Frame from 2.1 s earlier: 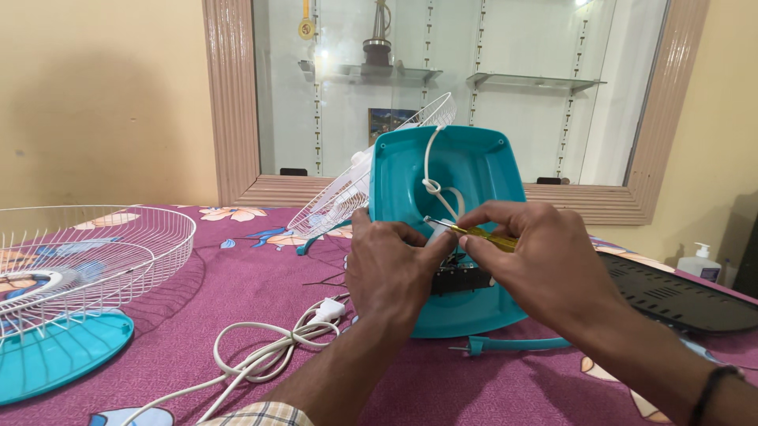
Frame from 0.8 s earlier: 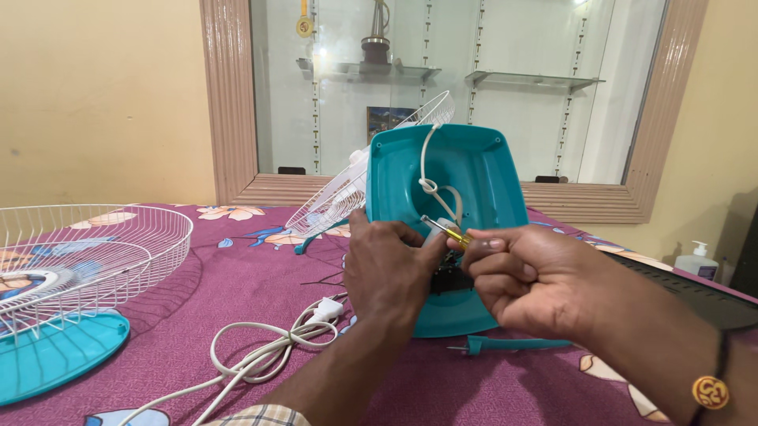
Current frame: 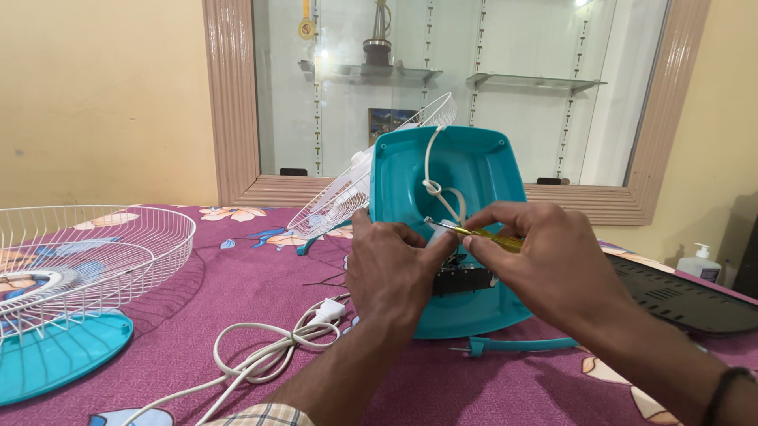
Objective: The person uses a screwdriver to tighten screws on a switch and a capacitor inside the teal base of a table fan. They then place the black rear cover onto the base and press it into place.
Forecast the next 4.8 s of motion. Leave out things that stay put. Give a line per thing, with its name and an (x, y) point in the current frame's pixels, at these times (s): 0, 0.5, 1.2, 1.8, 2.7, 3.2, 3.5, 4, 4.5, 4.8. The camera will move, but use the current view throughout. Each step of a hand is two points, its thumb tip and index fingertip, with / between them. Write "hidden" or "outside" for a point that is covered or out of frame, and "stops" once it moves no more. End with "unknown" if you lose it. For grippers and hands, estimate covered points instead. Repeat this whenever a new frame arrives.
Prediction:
yellow screwdriver: (491, 239) (487, 238) (448, 229) (478, 242) (491, 235) (484, 236) (453, 229) (486, 229) (511, 232) (496, 234)
right hand: (468, 238)/(469, 230) (460, 234)/(457, 215) (456, 229)/(460, 235) (483, 229)/(483, 242) (464, 233)/(466, 221) (459, 232)/(462, 222) (462, 226)/(461, 243) (482, 212)/(484, 230) (484, 237)/(482, 225) (473, 238)/(468, 223)

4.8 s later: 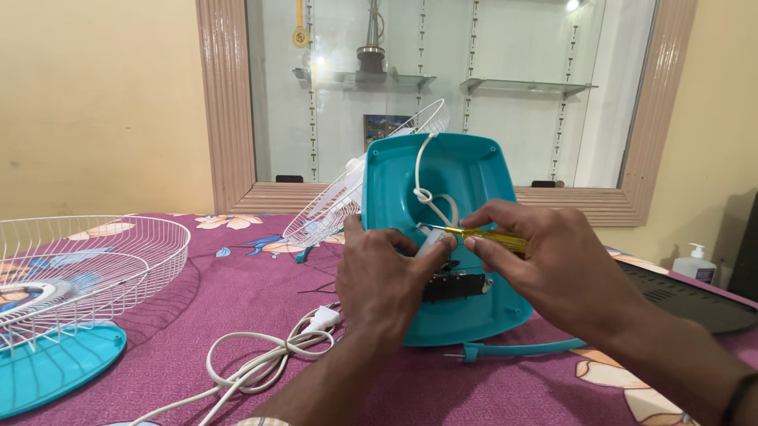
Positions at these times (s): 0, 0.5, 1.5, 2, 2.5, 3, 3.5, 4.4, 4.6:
yellow screwdriver: (491, 239) (492, 239) (452, 246) (474, 228) (490, 240) (475, 238) (460, 245) (491, 238) (490, 239)
right hand: (469, 243)/(464, 228) (467, 238)/(466, 232) (463, 241)/(472, 258) (480, 220)/(481, 235) (462, 238)/(464, 227) (452, 235)/(458, 229) (465, 226)/(474, 247) (462, 239)/(461, 221) (463, 240)/(462, 224)

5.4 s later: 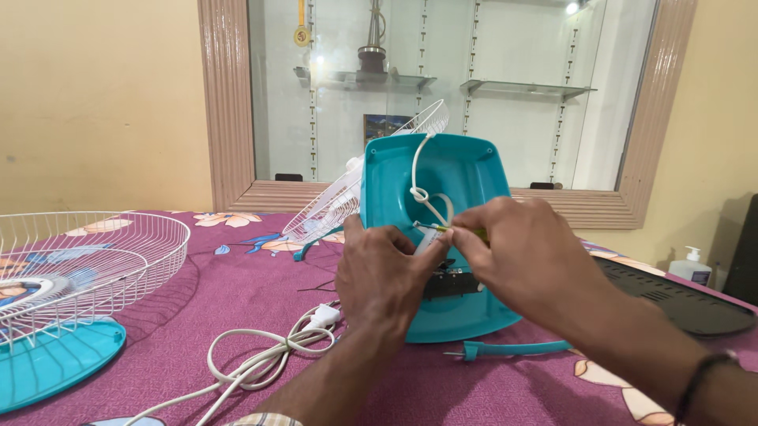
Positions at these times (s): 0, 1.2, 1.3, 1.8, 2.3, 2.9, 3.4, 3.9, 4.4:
yellow screwdriver: (476, 233) (482, 214) (494, 226) (488, 238) (490, 223) (485, 227) (444, 231) (482, 243) (492, 232)
left hand: (451, 240)/(409, 260) (456, 242)/(410, 258) (455, 241)/(410, 257) (450, 241)/(410, 257) (443, 236)/(388, 212) (427, 235)/(393, 222) (429, 236)/(383, 222) (409, 234)/(392, 225) (413, 232)/(393, 225)
right hand: (451, 232)/(454, 227) (477, 216)/(479, 223) (469, 227)/(466, 213) (459, 241)/(455, 224) (455, 226)/(457, 215) (452, 227)/(451, 215) (455, 230)/(457, 245) (475, 224)/(463, 252) (460, 232)/(460, 214)

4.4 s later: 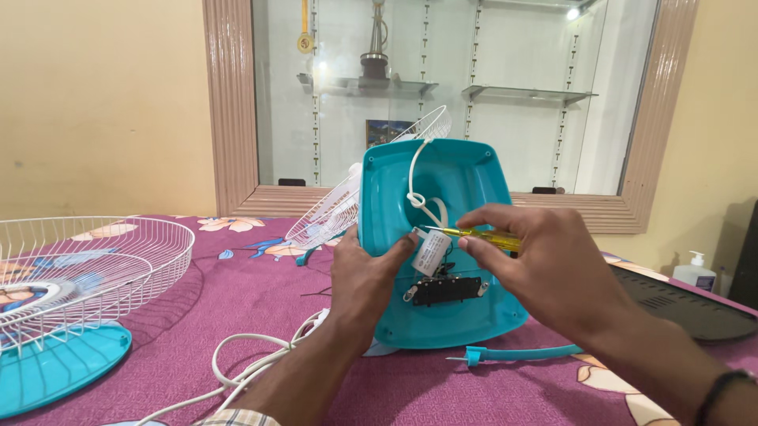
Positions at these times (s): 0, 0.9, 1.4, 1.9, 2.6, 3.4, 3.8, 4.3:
yellow screwdriver: (491, 239) (483, 232) (446, 237) (466, 253) (492, 238) (485, 237) (445, 238) (469, 253)
left hand: (415, 239)/(395, 232) (416, 243)/(390, 235) (418, 245)/(381, 242) (418, 239)/(383, 239) (419, 237)/(389, 231) (419, 234)/(384, 237) (420, 237)/(384, 239) (420, 235)/(387, 231)
right hand: (460, 240)/(460, 222) (453, 233)/(454, 225) (452, 234)/(456, 249) (469, 246)/(447, 264) (460, 238)/(463, 225) (455, 236)/(457, 225) (451, 240)/(456, 245) (471, 235)/(454, 261)

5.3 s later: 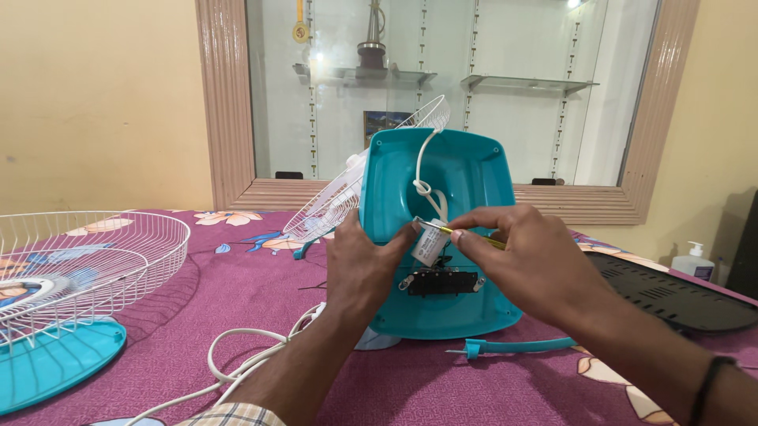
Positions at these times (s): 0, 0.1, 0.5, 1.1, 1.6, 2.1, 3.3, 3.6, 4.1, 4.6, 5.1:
yellow screwdriver: (483, 239) (484, 239) (485, 224) (445, 228) (471, 247) (490, 246) (645, 360) (661, 368) (663, 382) (668, 384) (672, 380)
left hand: (418, 226)/(389, 220) (417, 226)/(387, 221) (419, 225)/(381, 222) (422, 231)/(382, 229) (420, 232)/(382, 225) (401, 226)/(351, 209) (512, 267)/(501, 207) (529, 293)/(531, 263) (520, 311)/(521, 287) (514, 308)/(515, 288) (552, 294)/(551, 269)
right hand: (451, 234)/(454, 225) (450, 232)/(457, 228) (457, 221)/(460, 222) (449, 227)/(453, 232) (465, 226)/(447, 254) (474, 229)/(461, 260) (592, 349)/(594, 349) (606, 347)/(606, 334) (626, 362)/(632, 331) (627, 326)/(638, 326) (679, 272)/(679, 281)

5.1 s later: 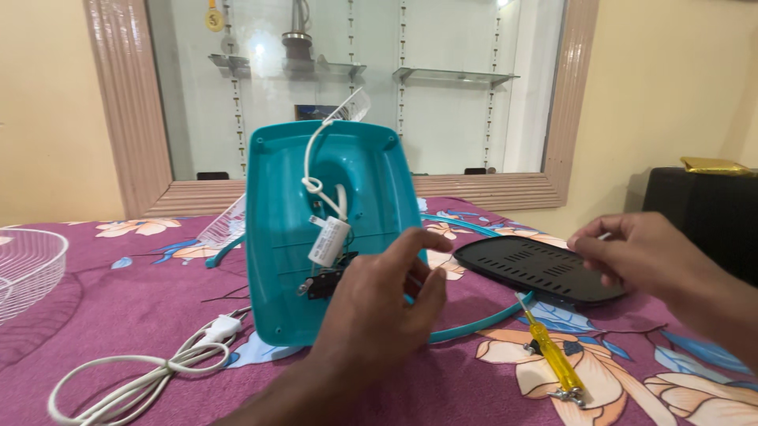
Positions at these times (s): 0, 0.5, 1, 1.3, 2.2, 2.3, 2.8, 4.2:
black vented base cover: (540, 269) (541, 255) (528, 243) (568, 212) (570, 174) (554, 176) (502, 186) (419, 180)
teal table fan: (334, 232) (334, 232) (334, 232) (334, 232) (357, 227) (351, 227) (343, 234) (343, 234)
left hand: (443, 276)/(445, 251) (488, 232)/(454, 210) (479, 257)/(447, 241) (488, 251)/(457, 228) (336, 142)/(322, 103) (313, 154)/(267, 97) (309, 168)/(234, 145) (362, 147)/(369, 143)
right hand: (575, 245)/(577, 253) (544, 309)/(542, 267) (562, 279)/(560, 264) (609, 226)/(607, 214) (617, 193)/(625, 175) (613, 197)/(617, 179) (591, 210)/(597, 196) (529, 235)/(519, 242)

